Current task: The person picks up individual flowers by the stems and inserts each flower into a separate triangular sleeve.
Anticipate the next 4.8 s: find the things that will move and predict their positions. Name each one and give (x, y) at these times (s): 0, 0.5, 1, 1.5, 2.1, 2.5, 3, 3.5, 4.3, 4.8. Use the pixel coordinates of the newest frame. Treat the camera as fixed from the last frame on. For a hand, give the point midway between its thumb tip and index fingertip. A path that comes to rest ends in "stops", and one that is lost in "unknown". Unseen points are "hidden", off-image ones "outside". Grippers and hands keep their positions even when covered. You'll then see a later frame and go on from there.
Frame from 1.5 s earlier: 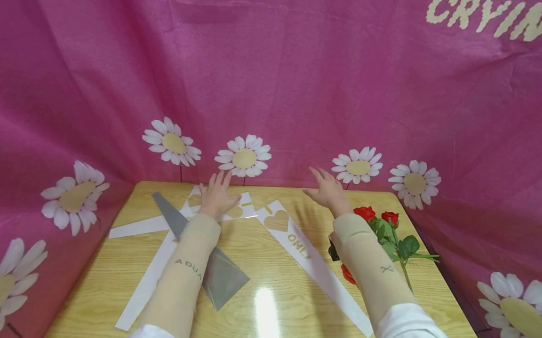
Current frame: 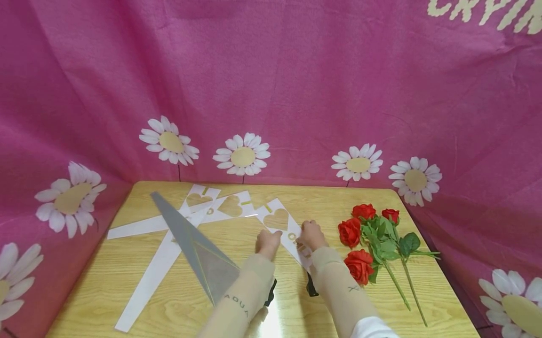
white triangular flower sleeve with heart window: (302, 252) (301, 252) (298, 251) (299, 256) (296, 259) (284, 257) (260, 257) (250, 256) (215, 260) (223, 258)
left hand: (279, 231) (280, 226) (279, 226) (279, 224) (280, 221) (277, 215) (272, 214) (267, 223) (266, 229) (281, 231)
right hand: (301, 233) (302, 234) (301, 235) (301, 234) (297, 230) (296, 227) (302, 217) (302, 220) (296, 238) (293, 241)

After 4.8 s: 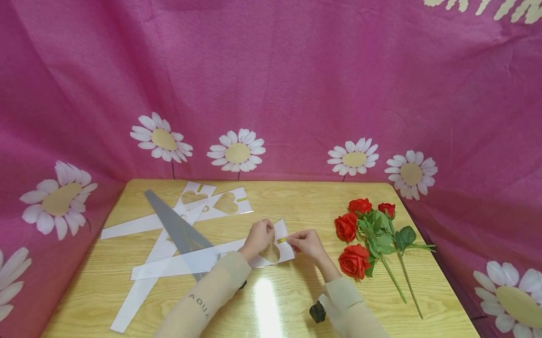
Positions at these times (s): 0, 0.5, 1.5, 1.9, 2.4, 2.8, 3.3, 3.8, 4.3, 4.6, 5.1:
right hand: (290, 237) (285, 236) (283, 238) (286, 237) (291, 239) (291, 240) (317, 225) (365, 236) (370, 248) (368, 251) (365, 250)

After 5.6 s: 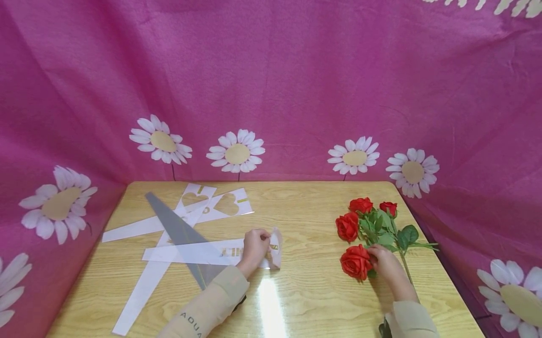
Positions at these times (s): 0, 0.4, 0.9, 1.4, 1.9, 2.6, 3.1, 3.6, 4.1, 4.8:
red rose with green stem: (359, 262) (358, 263) (358, 264) (356, 264) (356, 265) (356, 264) (356, 263) (355, 261) (352, 255) (346, 249)
right hand: (367, 251) (365, 255) (365, 257) (364, 258) (365, 257) (366, 255) (368, 256) (365, 253) (363, 251) (356, 245)

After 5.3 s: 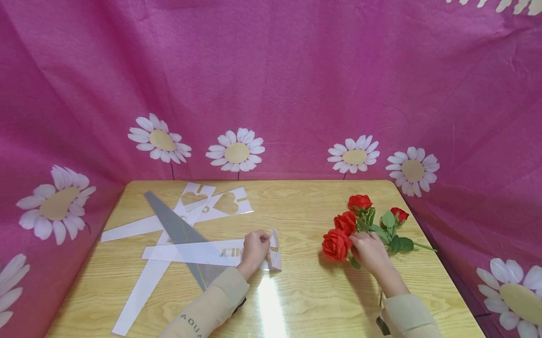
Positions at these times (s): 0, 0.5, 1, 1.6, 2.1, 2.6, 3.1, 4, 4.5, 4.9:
white triangular flower sleeve with heart window: (219, 253) (219, 253) (219, 252) (219, 253) (219, 253) (219, 253) (220, 253) (224, 247) (230, 245) (231, 244)
red rose with green stem: (340, 246) (338, 234) (342, 219) (363, 194) (378, 192) (387, 201) (372, 201) (356, 206) (339, 210) (333, 210)
left hand: (273, 237) (273, 237) (272, 238) (272, 237) (273, 237) (274, 236) (276, 235) (287, 226) (291, 222) (288, 222)
right hand: (350, 241) (348, 236) (345, 221) (352, 202) (366, 195) (371, 198) (358, 198) (343, 202) (329, 205) (323, 206)

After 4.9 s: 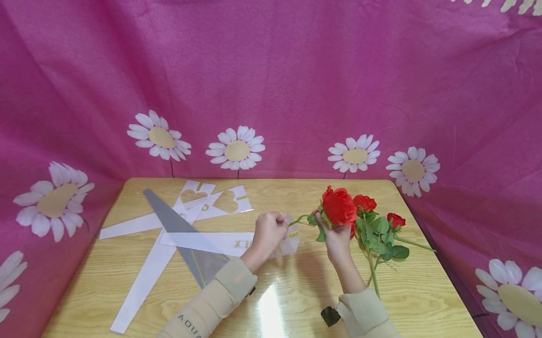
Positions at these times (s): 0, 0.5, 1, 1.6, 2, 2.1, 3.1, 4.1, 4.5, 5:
white triangular flower sleeve with heart window: (230, 243) (231, 244) (233, 244) (235, 244) (236, 241) (236, 241) (239, 233) (266, 231) stops
red rose with green stem: (334, 209) (328, 210) (323, 212) (316, 213) (311, 216) (311, 216) hidden (305, 195) stops
left hand: (288, 221) (291, 218) (293, 216) (296, 213) (298, 213) (298, 213) (294, 205) (286, 191) (283, 187) (284, 187)
right hand: (324, 205) (316, 208) (313, 209) (306, 212) (301, 215) (300, 215) unknown

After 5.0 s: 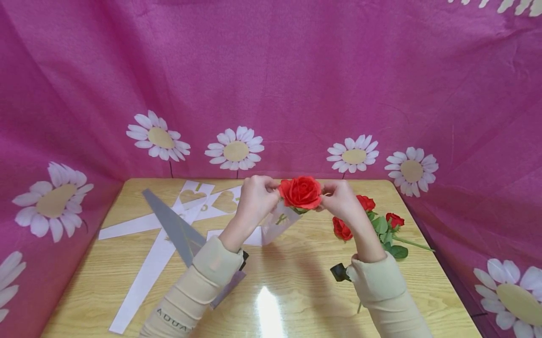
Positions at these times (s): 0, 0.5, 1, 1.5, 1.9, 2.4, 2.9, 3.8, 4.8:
white triangular flower sleeve with heart window: (268, 230) (267, 229) (267, 229) (257, 223) (236, 221) (235, 218) (235, 219) (245, 221) (264, 221)
red rose with green stem: (300, 194) (299, 192) (296, 191) (294, 192) (294, 194) (293, 196) (296, 200) (306, 210) (302, 214)
left hand: (283, 187) (281, 186) (284, 185) (286, 183) (289, 184) (291, 187) (293, 188) (304, 196) (280, 202)
right hand: (315, 196) (324, 178) (300, 199) (295, 202) (294, 204) (293, 206) (306, 206) (285, 224) (291, 223)

